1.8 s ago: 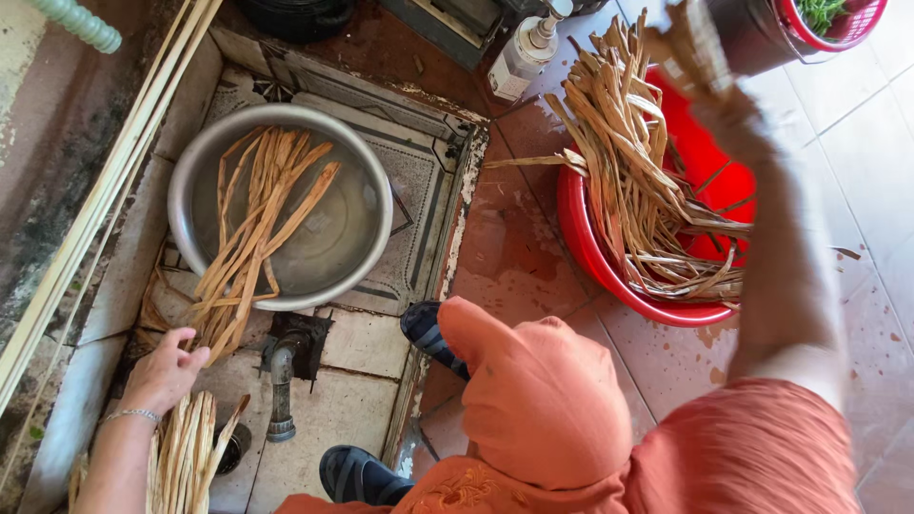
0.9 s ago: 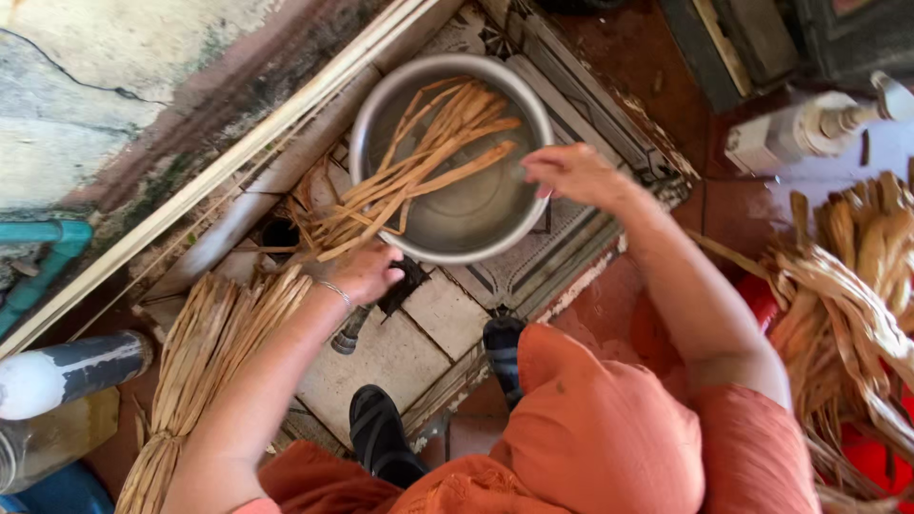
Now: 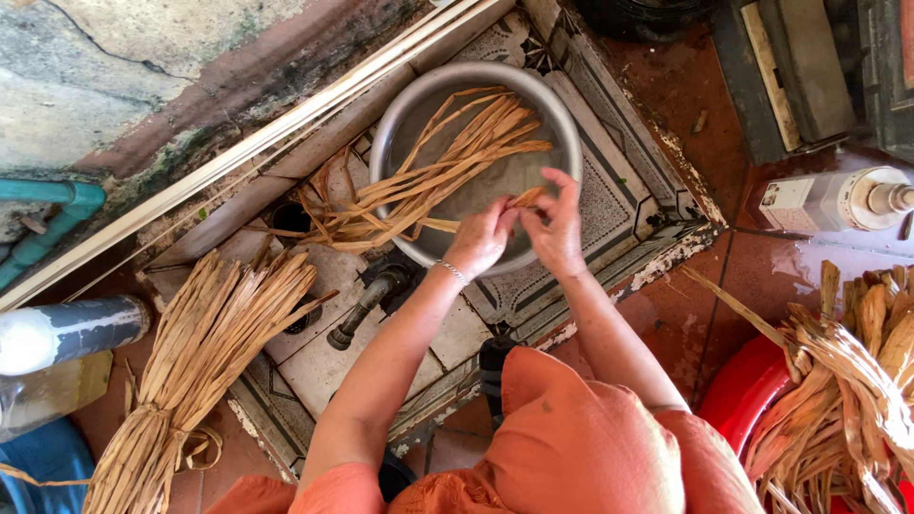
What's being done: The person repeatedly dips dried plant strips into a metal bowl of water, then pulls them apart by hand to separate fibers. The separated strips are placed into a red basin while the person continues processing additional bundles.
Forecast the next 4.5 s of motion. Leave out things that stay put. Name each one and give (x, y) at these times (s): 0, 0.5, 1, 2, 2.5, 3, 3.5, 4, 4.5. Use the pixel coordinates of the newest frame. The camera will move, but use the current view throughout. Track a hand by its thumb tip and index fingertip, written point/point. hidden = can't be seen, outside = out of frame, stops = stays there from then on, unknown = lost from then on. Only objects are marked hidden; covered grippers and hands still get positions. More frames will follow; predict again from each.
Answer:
bunch of wet plant strips: (464, 221) (480, 248) (490, 252) (537, 236) (520, 269) (520, 286) (523, 275) (519, 283) (511, 261)
left hand: (515, 211)/(515, 199) (554, 221)/(556, 227) (577, 236)/(567, 242) (411, 321)/(406, 320) (387, 335)/(384, 335) (422, 328)/(420, 314) (498, 215)/(502, 211) (536, 225)/(536, 236) (581, 222)/(574, 226)
right hand: (526, 208)/(536, 182) (578, 192)/(548, 191) (614, 175)/(605, 174) (710, 119)/(707, 115) (539, 138)/(544, 154) (500, 206)/(503, 207) (505, 214)/(505, 207) (546, 199)/(529, 205) (613, 153)/(601, 153)

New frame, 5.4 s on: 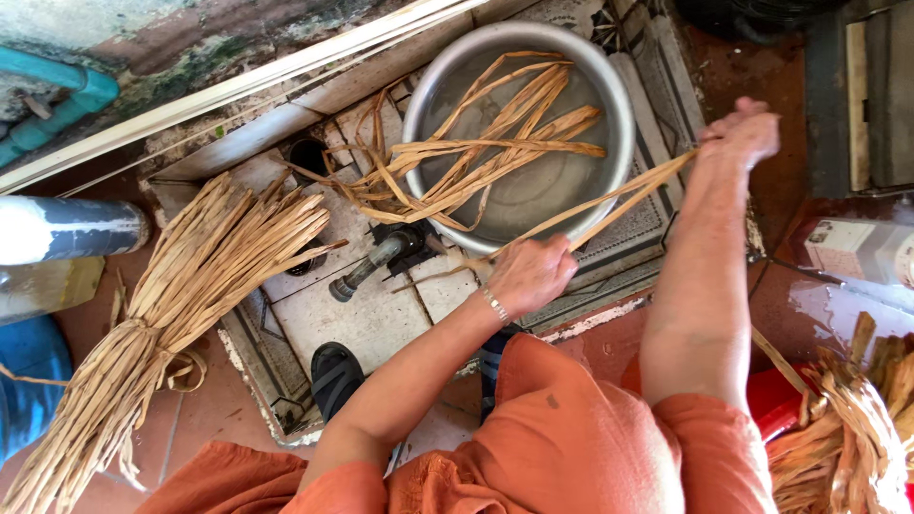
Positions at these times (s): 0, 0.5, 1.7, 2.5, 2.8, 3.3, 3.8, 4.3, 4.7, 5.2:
bunch of wet plant strips: (600, 214) (592, 219) (521, 251) (567, 200) (599, 180) (640, 188) (653, 191) (630, 201) (626, 207) (618, 204)
left hand: (567, 256)/(558, 260) (455, 313)/(450, 311) (408, 303)/(379, 300) (622, 156)/(619, 160) (641, 162)/(628, 179) (660, 204)/(655, 210) (638, 229)/(629, 229) (590, 268)/(578, 254) (516, 298)/(511, 302) (479, 327)/(469, 320)
right hand: (765, 117)/(746, 96) (814, 104)/(796, 92) (547, 176)/(553, 173) (623, 130)/(604, 134) (662, 135)/(648, 128) (775, 90)/(766, 105) (801, 95)/(783, 96) (800, 91)/(782, 79) (813, 95)/(799, 80) (822, 81)/(804, 62)

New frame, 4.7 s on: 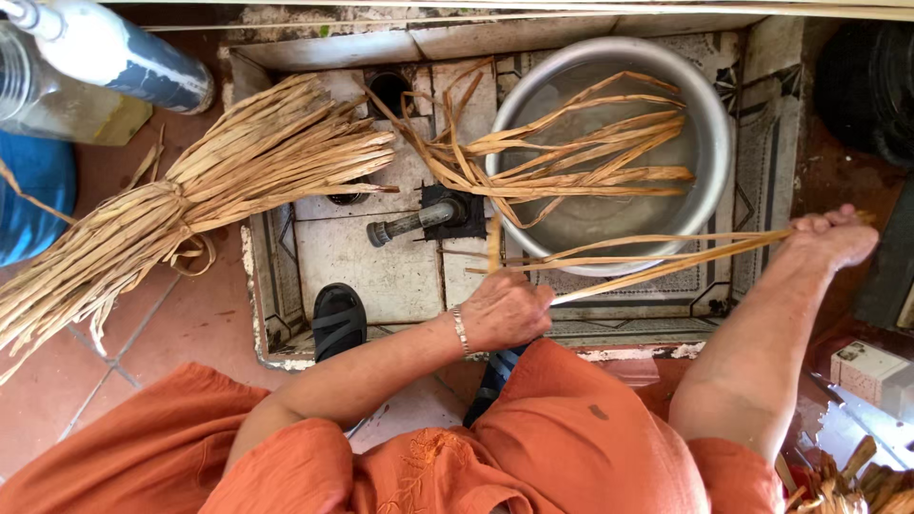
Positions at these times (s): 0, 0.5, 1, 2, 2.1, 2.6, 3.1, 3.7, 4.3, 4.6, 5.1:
bunch of wet plant strips: (664, 260) (661, 254) (656, 264) (564, 269) (563, 268) (583, 273) (588, 272) (586, 261) (651, 244) (672, 245) (693, 249)
left hand: (539, 305)/(532, 307) (498, 319)/(492, 310) (442, 356)/(432, 351) (394, 301)/(404, 268) (405, 304)/(408, 280) (465, 289)/(458, 285) (591, 220)/(588, 219) (606, 241)/(593, 254) (597, 284)/(585, 281) (566, 300)/(558, 291) (492, 313)/(488, 310)
right hand: (867, 224)/(860, 205) (881, 214)/(872, 191) (910, 224)/(890, 199) (663, 201)/(658, 199) (668, 196)/(659, 195) (634, 191)/(640, 187) (617, 203)/(609, 198) (643, 210)/(628, 207) (814, 219)/(792, 197) (871, 220)/(859, 197) outside

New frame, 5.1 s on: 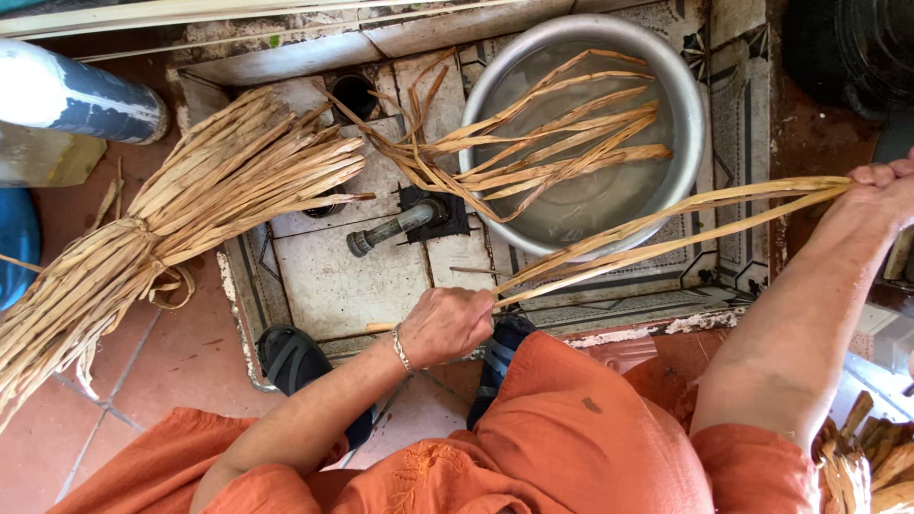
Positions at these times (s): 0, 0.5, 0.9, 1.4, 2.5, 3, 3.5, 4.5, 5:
bunch of wet plant strips: (678, 221) (670, 227) (609, 246) (569, 259) (565, 257) (637, 247) (684, 237) (614, 277) (641, 258)
left hand: (483, 310)/(479, 307) (416, 293)/(413, 291) (398, 307)/(403, 276) (424, 322)/(424, 306) (588, 213)/(575, 230) (601, 273)/(588, 270) (539, 297)/(533, 293) (395, 282)/(397, 273) (430, 296)/(429, 289)

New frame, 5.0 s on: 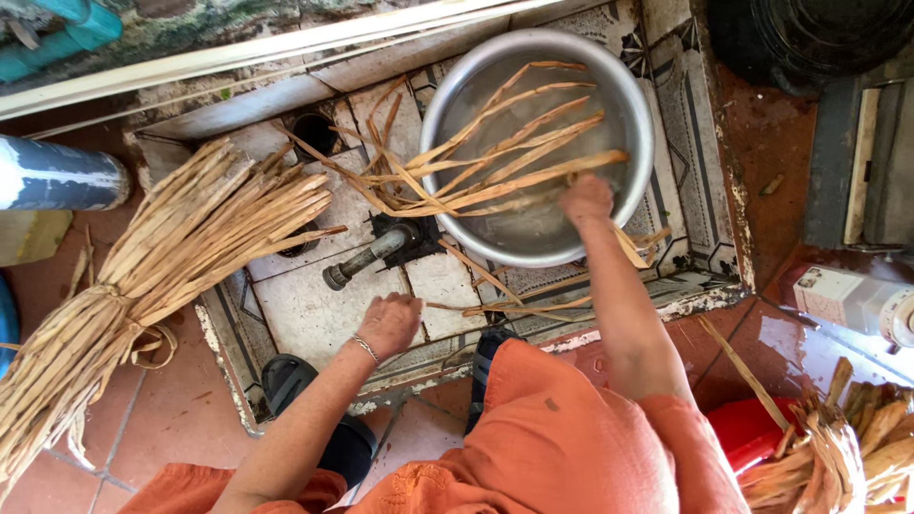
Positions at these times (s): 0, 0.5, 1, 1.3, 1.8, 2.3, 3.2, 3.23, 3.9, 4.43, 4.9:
bunch of wet plant strips: (621, 250) (583, 259) (577, 270) (557, 270) (563, 246) (616, 221) (634, 207) (636, 206) (551, 207) (556, 230) (577, 244)
left hand: (419, 317)/(417, 309) (545, 223)/(540, 205) (551, 216)/(551, 227) (550, 221)/(551, 228) (572, 218)/(569, 230) (571, 261)/(562, 261) (429, 300)/(431, 302) (421, 299)/(424, 300) (396, 325)/(386, 328) (473, 267)/(469, 241) (587, 200)/(579, 218)
right hand: (556, 190)/(568, 188) (566, 193)/(584, 179) (619, 208)/(618, 200) (576, 212)/(562, 207) (604, 187)/(591, 190) (725, 143)/(717, 138) (824, 124)/(800, 109) (810, 122)/(783, 108) (579, 133)/(580, 136) (566, 167)/(571, 166) (605, 174)/(609, 151)

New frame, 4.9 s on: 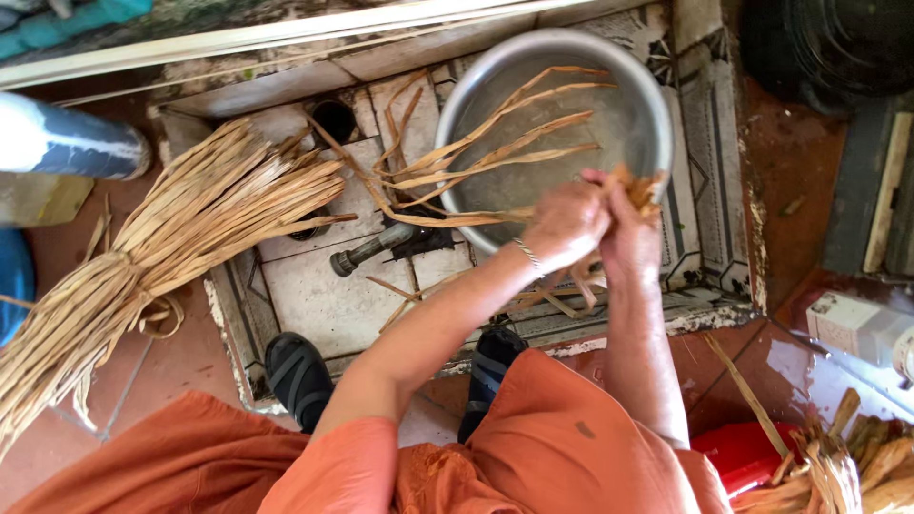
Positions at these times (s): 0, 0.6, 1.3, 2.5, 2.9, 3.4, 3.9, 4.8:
bunch of wet plant strips: (586, 250) (635, 250) (683, 252) (611, 250) (560, 242) (556, 246) (554, 241) (626, 216)
left hand: (600, 206)/(591, 225) (590, 281)/(575, 286) (444, 304)/(439, 303) (429, 320)/(436, 311) (515, 215)/(509, 194) (555, 192)/(551, 198) (556, 196)/(556, 216) (595, 252)/(590, 256)
right hand: (620, 182)/(626, 158) (751, 197)/(746, 187) outside/(900, 180) (544, 204)/(552, 182) (544, 174)/(552, 177) (573, 183)/(556, 167) (586, 167)/(569, 167) (743, 161)/(736, 154)

